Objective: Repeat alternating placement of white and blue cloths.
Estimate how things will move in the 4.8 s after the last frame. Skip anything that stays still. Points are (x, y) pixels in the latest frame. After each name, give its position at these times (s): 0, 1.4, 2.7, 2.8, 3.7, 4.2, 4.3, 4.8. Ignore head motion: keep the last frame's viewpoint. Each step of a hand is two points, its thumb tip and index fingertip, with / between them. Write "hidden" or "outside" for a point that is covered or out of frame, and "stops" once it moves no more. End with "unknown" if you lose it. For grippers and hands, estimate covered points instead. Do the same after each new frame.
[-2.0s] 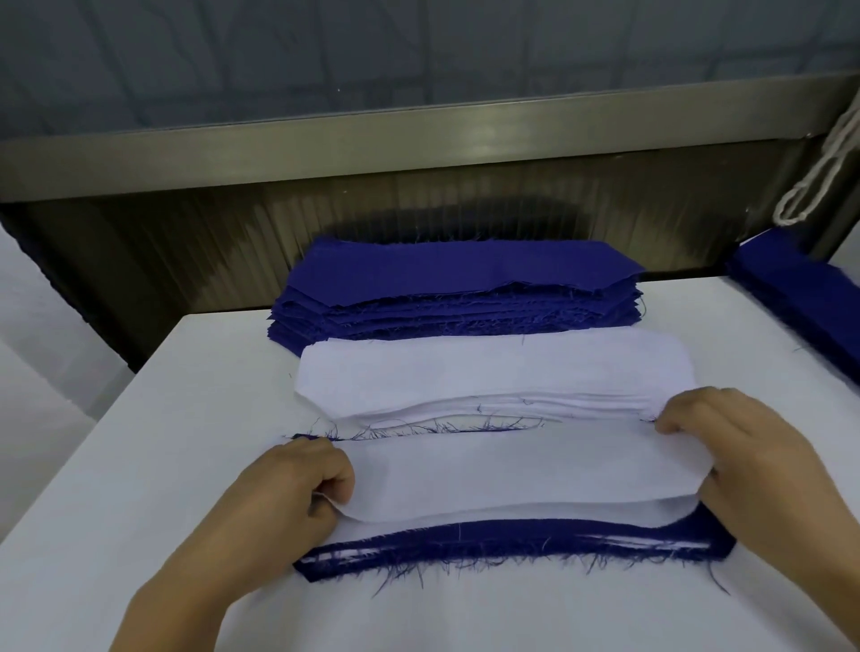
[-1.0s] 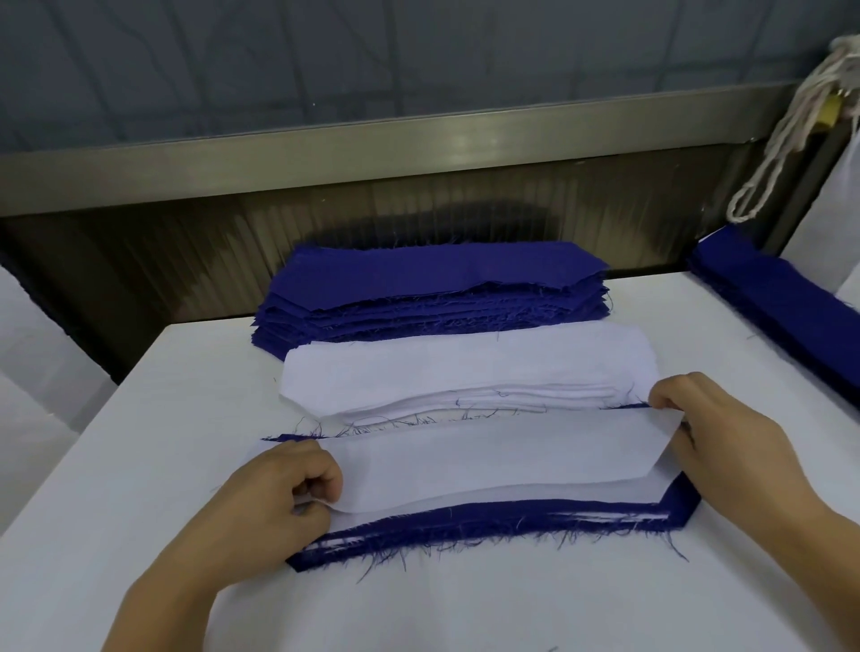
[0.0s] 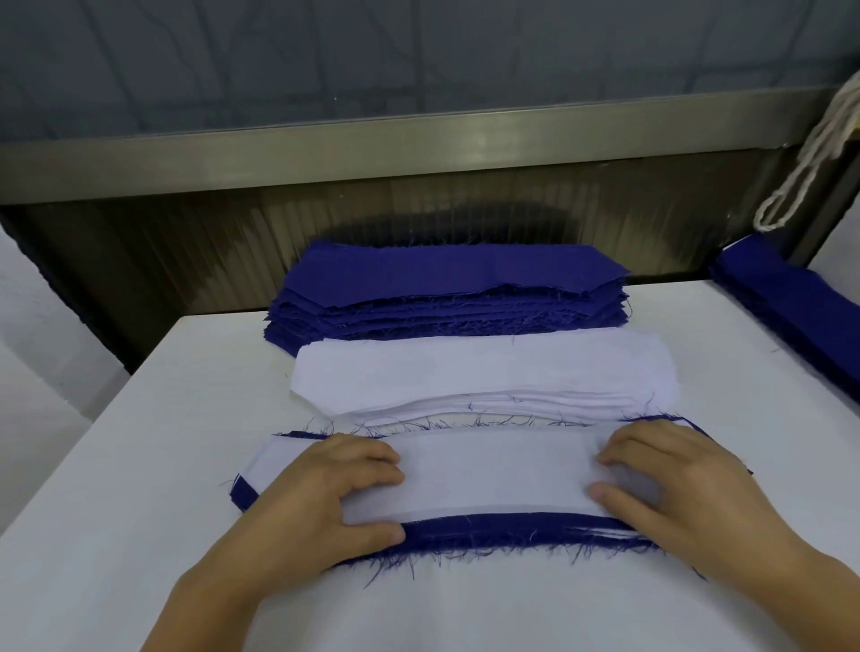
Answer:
white cloth piece: (484, 472) (496, 489) (496, 489) (496, 489) (496, 489) hidden hidden hidden
blue cloth piece: (454, 270) (463, 259) (463, 244) (459, 231) (485, 436) (479, 468) stops
left hand: (403, 534)/(410, 480) (392, 277)/(397, 278) (355, 255)/(373, 247) (343, 234)/(360, 218) (344, 425)/(357, 433) (327, 494)/(350, 495) (319, 502)/(344, 497) (376, 503)/(366, 494)
right hand: (601, 483)/(605, 471) (545, 271)/(536, 270) (572, 229)/(552, 227) (579, 212)/(557, 209) (605, 409)/(598, 414) (651, 491)/(617, 480) (656, 505)/(623, 487) (656, 491)/(643, 491)

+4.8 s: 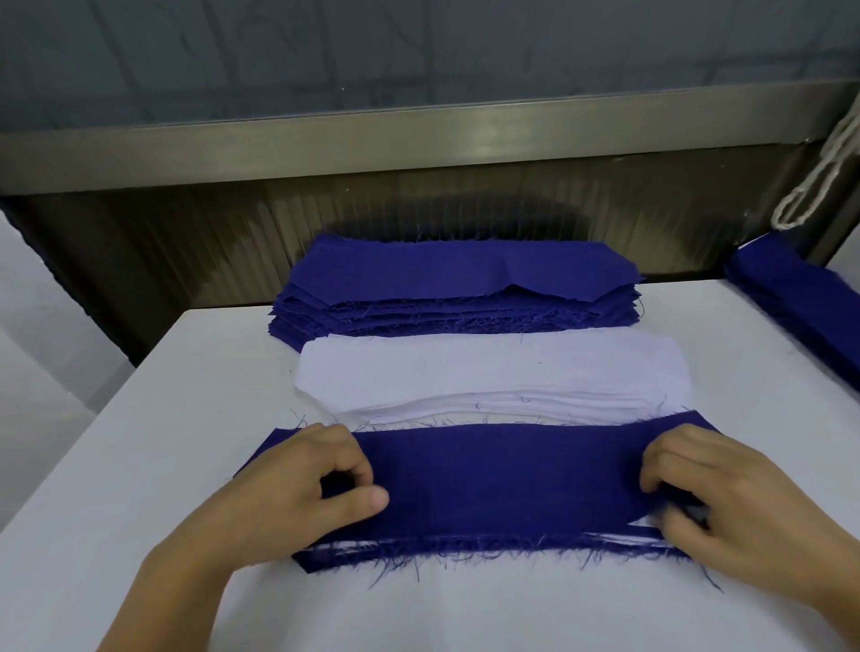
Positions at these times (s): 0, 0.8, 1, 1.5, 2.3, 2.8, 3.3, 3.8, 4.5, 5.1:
white cloth piece: (493, 363) (493, 363) (493, 363) (493, 363) (497, 362) (502, 395) (495, 446) (498, 475) stops
left hand: (381, 504)/(371, 494) (376, 481)/(368, 481) (365, 450)/(335, 468) (400, 401)/(395, 357) (395, 407)/(390, 396) (346, 370)/(360, 359) (352, 415)/(358, 417) (319, 497)/(365, 502) (277, 499)/(321, 493) (367, 481)/(384, 472)
right hand: (670, 498)/(657, 496) (627, 480)/(634, 481) (640, 462)/(657, 469) (594, 392)/(583, 358) (606, 379)/(602, 377) (634, 367)/(619, 371) (618, 396)/(613, 407) (672, 492)/(649, 502) (662, 509)/(663, 509) (605, 465)/(623, 477)

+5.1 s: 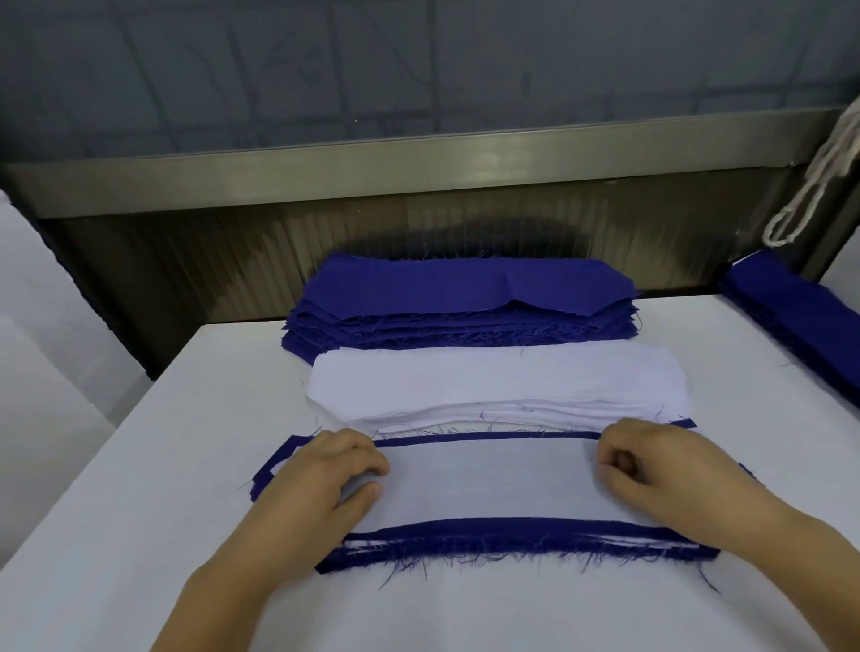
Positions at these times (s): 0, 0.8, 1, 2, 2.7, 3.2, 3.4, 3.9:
white cloth piece: (497, 374) (499, 373) (498, 371) (498, 356) (499, 455) (501, 477) stops
left hand: (378, 486)/(393, 477) (416, 416)/(420, 393) (411, 408)/(420, 397) (362, 370)/(379, 356) (352, 434)/(371, 432) (327, 501)/(369, 491) (339, 499)/(369, 503) (391, 501)/(384, 495)
right hand: (604, 471)/(621, 482) (585, 395)/(578, 393) (592, 390)/(585, 392) (646, 349)/(626, 344) (609, 424)/(600, 420) (657, 483)/(637, 487) (665, 490)/(646, 491) (627, 442)/(611, 426)

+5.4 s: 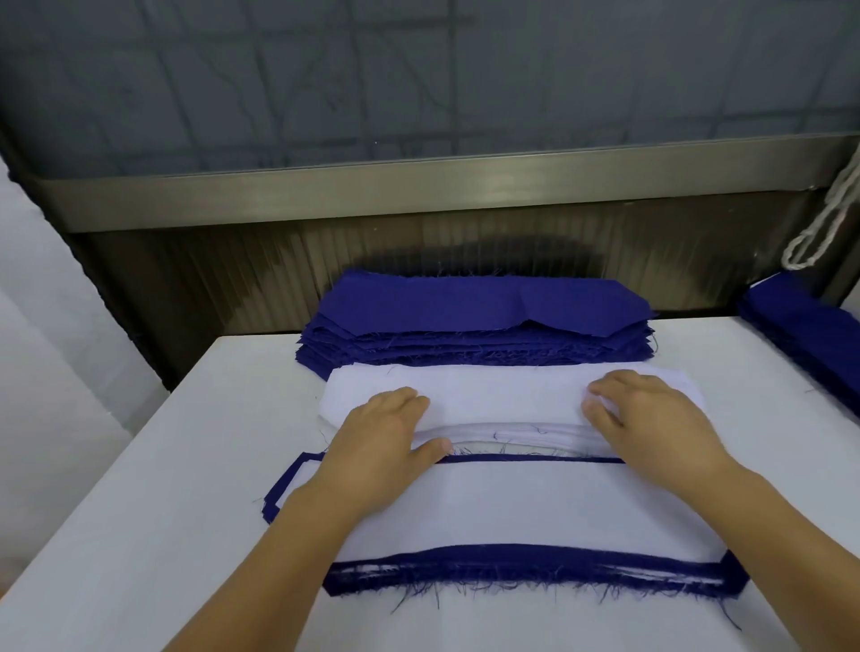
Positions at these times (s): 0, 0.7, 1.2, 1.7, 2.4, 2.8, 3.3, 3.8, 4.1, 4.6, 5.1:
blue cloth piece: (484, 304) (487, 300) (487, 292) (522, 484) (521, 397) (508, 494) (513, 499) (515, 510) stops
left hand: (448, 433)/(431, 384) (400, 334)/(411, 310) (380, 317)/(394, 311) (380, 451)/(403, 456) (368, 448)/(376, 444) (376, 532)/(391, 529) (367, 542)/(386, 536) (403, 533)/(404, 534) (427, 538)/(446, 479) (414, 526)/(427, 466) (411, 528)/(424, 465)
right hand: (595, 398)/(595, 400) (576, 325)/(568, 320) (602, 309)/(592, 301) (634, 447)/(623, 455) (677, 438)/(652, 430) (638, 532)/(630, 508) (659, 519)/(651, 514) (635, 535)/(644, 524) (617, 510)/(607, 505) (661, 534)/(642, 521) (687, 539)/(665, 527)

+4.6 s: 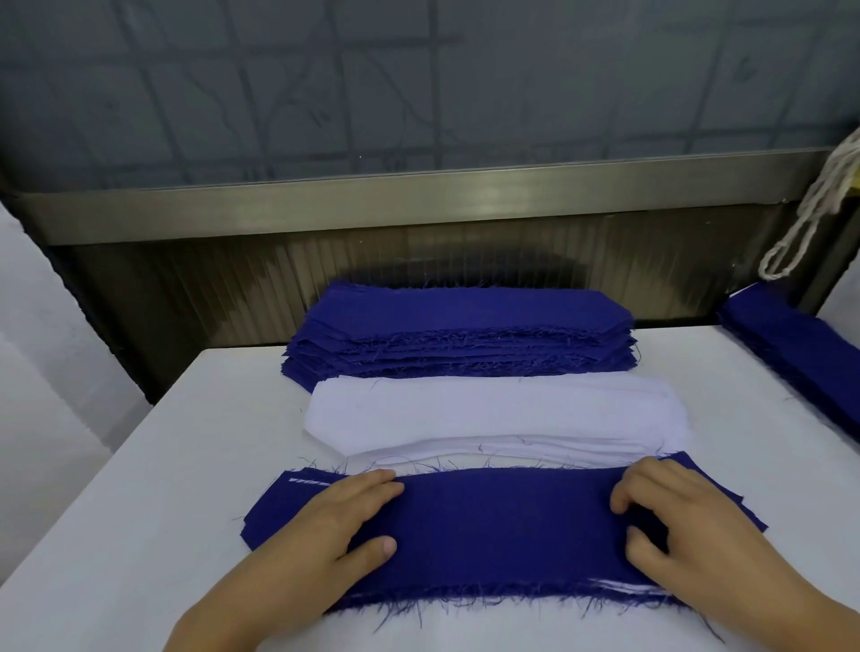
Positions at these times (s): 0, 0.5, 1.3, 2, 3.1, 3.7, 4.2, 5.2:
white cloth piece: (496, 407) (496, 407) (496, 407) (496, 407) (494, 402) (495, 414) (501, 514) (496, 525)
left hand: (397, 541)/(411, 479) (394, 543)/(408, 478) (402, 523)/(412, 475) (413, 443)/(413, 419) (347, 390)/(355, 392) (345, 417)/(352, 416) (351, 548)/(371, 547) (386, 518)/(397, 521)
right hand: (644, 545)/(625, 532) (670, 550)/(647, 538) (582, 486)/(573, 490) (576, 437)/(569, 415) (618, 397)/(601, 401) (646, 393)/(631, 394) (680, 536)/(655, 531) (604, 526)/(598, 524)

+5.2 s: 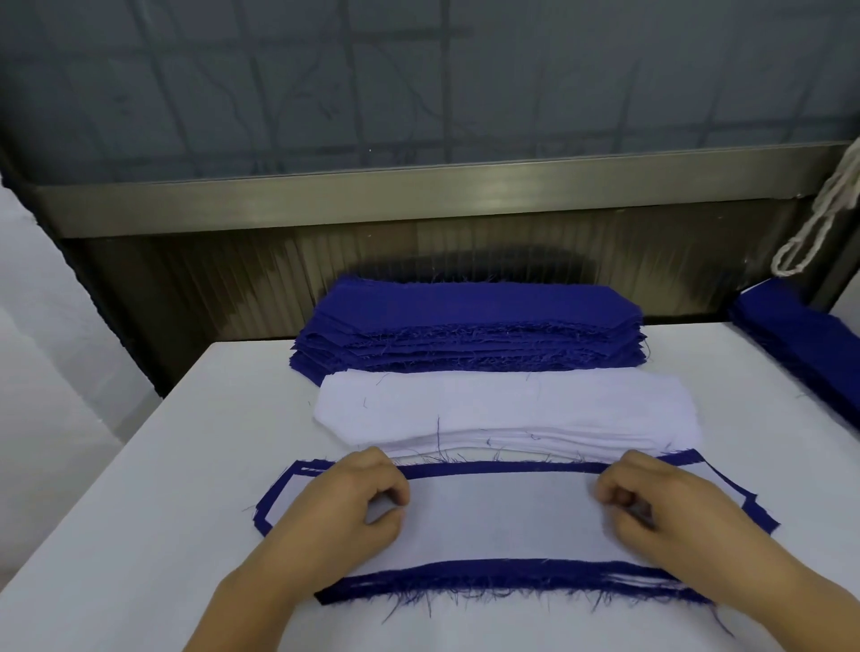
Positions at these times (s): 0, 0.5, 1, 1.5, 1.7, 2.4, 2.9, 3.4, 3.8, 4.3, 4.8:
white cloth piece: (505, 401) (505, 401) (507, 394) (506, 389) (505, 389) (514, 410) (504, 435) (505, 509) (504, 514) stops
left hand: (395, 510)/(406, 513) (413, 433)/(409, 388) (394, 441)/(402, 431) (389, 424)/(402, 420) (369, 421)/(388, 413) (350, 392)/(360, 377) (353, 419)/(359, 422) (336, 537)/(350, 534) (344, 551)/(353, 539) (405, 524)/(408, 521) (362, 502)/(363, 512)
right hand: (613, 521)/(607, 519) (596, 428)/(583, 394) (609, 424)/(602, 423) (610, 418)/(599, 420) (609, 415)/(599, 416) (658, 392)/(640, 395) (632, 400)/(625, 405) (673, 523)/(656, 525) (672, 535)/(665, 539) (596, 515)/(589, 517) (642, 507)/(648, 511)

